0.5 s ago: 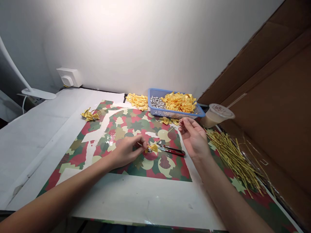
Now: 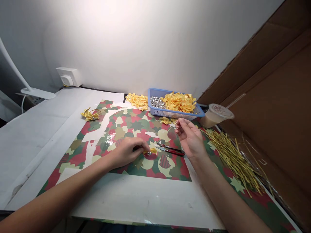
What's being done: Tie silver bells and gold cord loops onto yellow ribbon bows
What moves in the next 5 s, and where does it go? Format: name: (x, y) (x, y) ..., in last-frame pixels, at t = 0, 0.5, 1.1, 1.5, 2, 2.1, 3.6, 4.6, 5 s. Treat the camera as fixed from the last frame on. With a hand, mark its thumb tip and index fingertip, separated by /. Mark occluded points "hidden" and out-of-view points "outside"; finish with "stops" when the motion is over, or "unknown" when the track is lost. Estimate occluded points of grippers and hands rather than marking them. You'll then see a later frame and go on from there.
thin gold cord: (173, 125) (170, 127) (170, 127) (170, 129) (169, 130) (169, 131) (160, 173) (162, 177) (162, 177)
left hand: (144, 147)/(149, 153) (152, 160)/(151, 152) (149, 157)/(148, 158) (148, 157)/(148, 163) (147, 158)/(149, 163) (147, 158)/(148, 161) (147, 157)/(147, 155) (138, 137)/(143, 140) (139, 137)/(143, 140)
right hand: (180, 120)/(180, 120) (175, 121)/(175, 122) (177, 121)/(176, 122) (177, 122)/(176, 123) (177, 124)/(175, 126) (176, 125)/(175, 127) (173, 177)/(173, 181) (225, 148)/(223, 148) (228, 144)/(224, 143)

